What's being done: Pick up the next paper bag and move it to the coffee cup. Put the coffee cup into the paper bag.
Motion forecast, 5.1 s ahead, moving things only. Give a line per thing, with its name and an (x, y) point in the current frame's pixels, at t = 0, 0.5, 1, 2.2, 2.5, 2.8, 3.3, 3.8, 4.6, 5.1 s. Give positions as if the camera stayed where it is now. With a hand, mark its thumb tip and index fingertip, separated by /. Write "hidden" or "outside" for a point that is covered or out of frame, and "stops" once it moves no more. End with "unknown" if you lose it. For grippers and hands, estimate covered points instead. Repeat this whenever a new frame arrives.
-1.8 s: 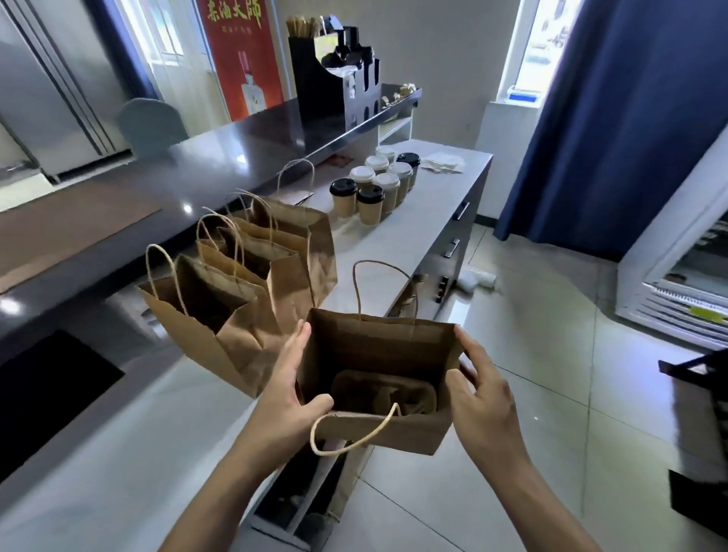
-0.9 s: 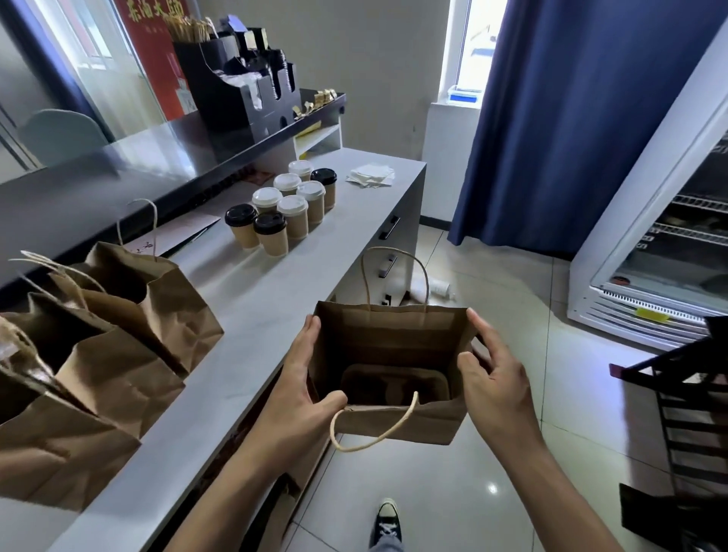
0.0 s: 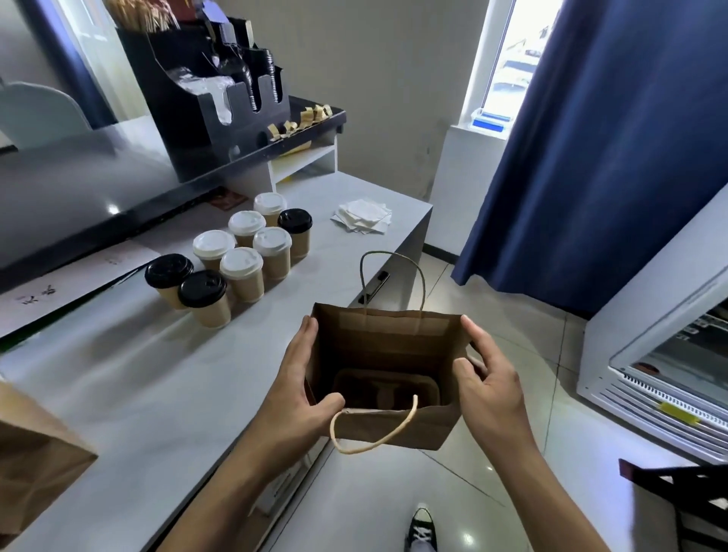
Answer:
brown paper bag: (386, 377) (390, 288) (348, 269) (311, 237) (314, 229) (315, 228) (314, 228) (313, 228) (321, 230) (319, 233)
coffee cup with black lid: (296, 231) (296, 231) (296, 231) (296, 231) (296, 231) (296, 231) (290, 226) (301, 193) (295, 192) (299, 225)
left hand: (339, 397)/(318, 314) (369, 309)/(325, 262) (333, 292)/(284, 258) (305, 247)/(287, 237) (320, 244)/(281, 234) (322, 244)/(278, 231) (325, 250)/(276, 229) (324, 250)/(271, 227) (323, 252)/(259, 221) (323, 251)/(255, 222)
right hand: (460, 358)/(465, 314) (427, 258)/(416, 227) (375, 235)/(357, 212) (332, 215)/(310, 195) (322, 192)/(312, 185) (306, 207)/(298, 193) (305, 229)/(292, 211) (307, 195)/(301, 170) (324, 186)/(284, 154) (319, 232)/(277, 205)

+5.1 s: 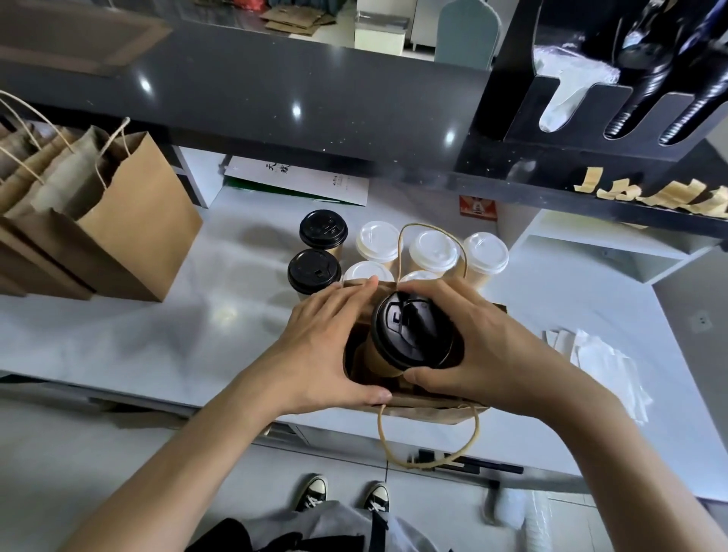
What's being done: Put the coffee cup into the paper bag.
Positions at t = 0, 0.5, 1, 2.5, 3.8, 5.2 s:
brown paper bag: (421, 370) (421, 354) (422, 351) (436, 353) (458, 352) (445, 361)
coffee cup with black lid: (407, 335) (377, 355) (373, 354) (402, 359) stops
coffee cup with white lid: (482, 258) (482, 258) (482, 258) (482, 258) (480, 256) (486, 340)
left hand: (391, 398)/(376, 275) (389, 399)/(376, 277) (389, 396)/(376, 274) (405, 396)/(399, 280) (422, 404)/(413, 285) (419, 404)/(410, 287)
right hand: (406, 377)/(395, 290) (389, 383)/(366, 315) (382, 376)/(359, 309) (433, 336)/(423, 311) (466, 270)/(495, 234) (477, 384)/(488, 303)

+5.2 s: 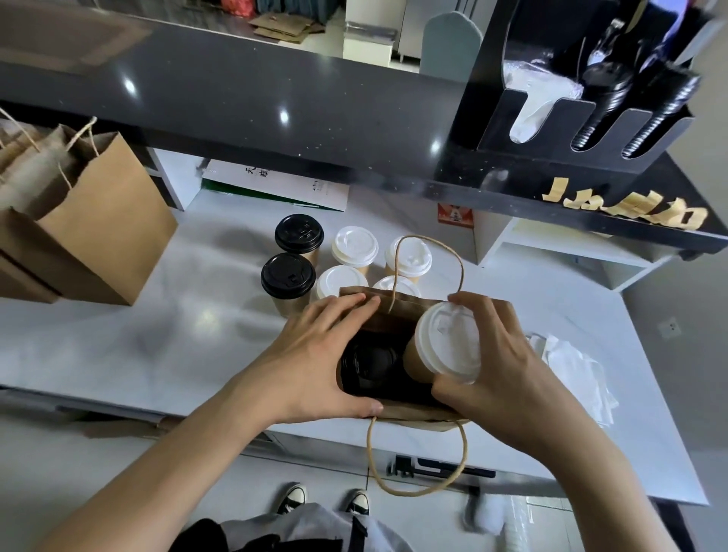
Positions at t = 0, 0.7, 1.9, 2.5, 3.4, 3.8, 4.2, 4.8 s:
brown paper bag: (409, 364) (412, 360) (409, 361) (408, 364) (515, 376) (536, 379) (535, 379) (541, 374)
coffee cup with black lid: (371, 365) (371, 365) (371, 365) (371, 365) (467, 378) (493, 381) (494, 382) (497, 372)
coffee cup with white lid: (444, 343) (436, 364) (423, 371) (426, 374) (533, 385) (552, 386) (548, 385) (545, 381)
left hand: (383, 408)/(377, 291) (383, 408)/(379, 292) (380, 402)/(379, 291) (379, 411)/(385, 298) (491, 419)/(477, 309) (492, 401)/(485, 308) (486, 395)/(485, 310) (492, 384)/(498, 317)
right hand: (437, 387)/(450, 307) (439, 382)/(423, 325) (432, 380)/(421, 331) (493, 366)/(490, 358) (577, 360)/(563, 337) (580, 366)/(564, 336) (578, 366)/(561, 338) (591, 370)/(575, 336)

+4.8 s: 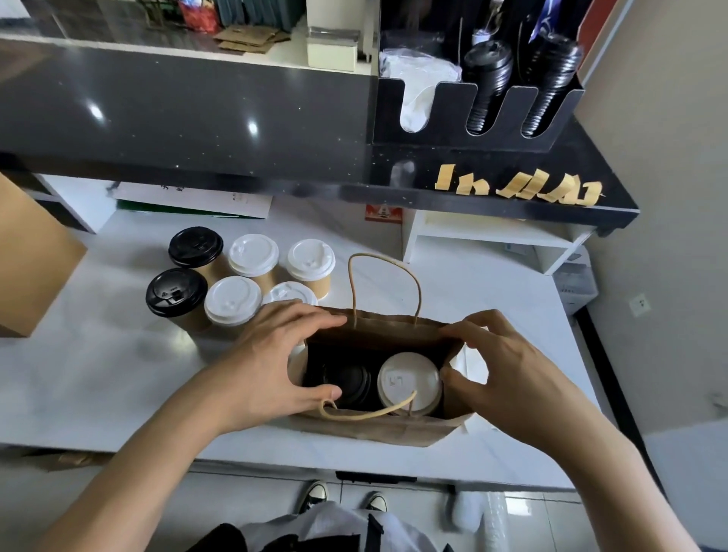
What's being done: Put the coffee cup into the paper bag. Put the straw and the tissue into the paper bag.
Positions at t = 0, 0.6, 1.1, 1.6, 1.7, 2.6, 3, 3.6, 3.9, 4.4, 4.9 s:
left hand: (337, 391)/(348, 319) (338, 314)/(349, 278) (350, 281)/(360, 243) (418, 143)/(436, 109) (436, 99)/(454, 65) outside outside outside outside outside (437, 30)/(431, 33)
right hand: (446, 367)/(437, 331) (461, 309)/(452, 279) (463, 264)/(453, 237) (490, 122)/(480, 106) (497, 78)/(486, 66) outside outside outside outside outside outside

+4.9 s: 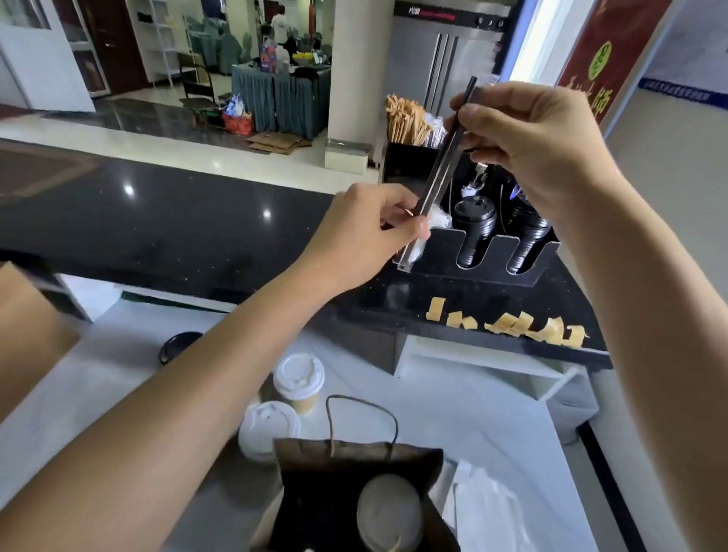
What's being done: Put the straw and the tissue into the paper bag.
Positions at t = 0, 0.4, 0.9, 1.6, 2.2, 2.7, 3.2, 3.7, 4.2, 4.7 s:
brown paper bag: (355, 501) (355, 501) (355, 501) outside (320, 550) (323, 536) (342, 528) (362, 526) (400, 540) (398, 544)
wrapped dark straw: (440, 173) (430, 257) (442, 352) (378, 450) (343, 462) hidden hidden hidden hidden hidden
left hand: (427, 218)/(423, 219) (406, 312)/(404, 310) (327, 436)/(326, 425) (312, 498)/(305, 476) (312, 546)/(313, 428) outside/(317, 429) (322, 537)/(329, 424) (315, 546)/(338, 440) (321, 547)/(339, 446) (316, 545)/(335, 448)
right hand: (465, 117)/(461, 104) (424, 239)/(422, 229) (437, 357)/(433, 339) (384, 443)/(384, 446) (354, 454)/(346, 458) (356, 464)/(343, 449) (389, 446)/(379, 443) (477, 473)/(478, 470) (487, 533)/(483, 540) outside

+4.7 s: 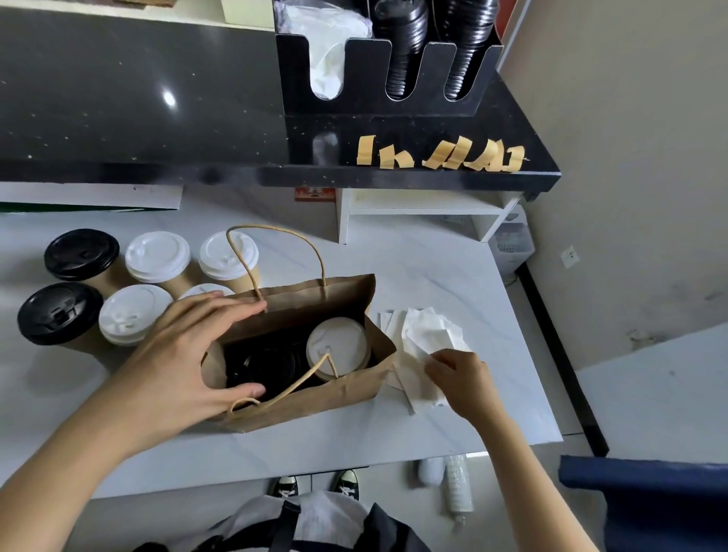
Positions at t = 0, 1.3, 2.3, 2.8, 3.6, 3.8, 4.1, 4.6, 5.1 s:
brown paper bag: (301, 355) (303, 356) (302, 355) (300, 355) (282, 352) (280, 353) (281, 357) (289, 361) (291, 370)
white tissue: (430, 336) (431, 334) (421, 332) (452, 301) (246, 342) (241, 354) (260, 352) stops
left hand: (261, 394)/(268, 309) (258, 387)/(270, 316) (254, 381)/(266, 318) (264, 396)/(266, 307) (263, 402)/(250, 277) (263, 391)/(256, 285) (240, 369)/(236, 302) (231, 417)/(213, 360) (224, 375)/(214, 360)
right hand: (435, 370)/(430, 377) (424, 365)/(434, 360) (416, 358)/(421, 366) (478, 284)/(469, 277) (279, 355)/(271, 353) (255, 367)/(268, 352) (338, 295)/(334, 300) (382, 329)/(368, 344) (361, 361)/(364, 339)

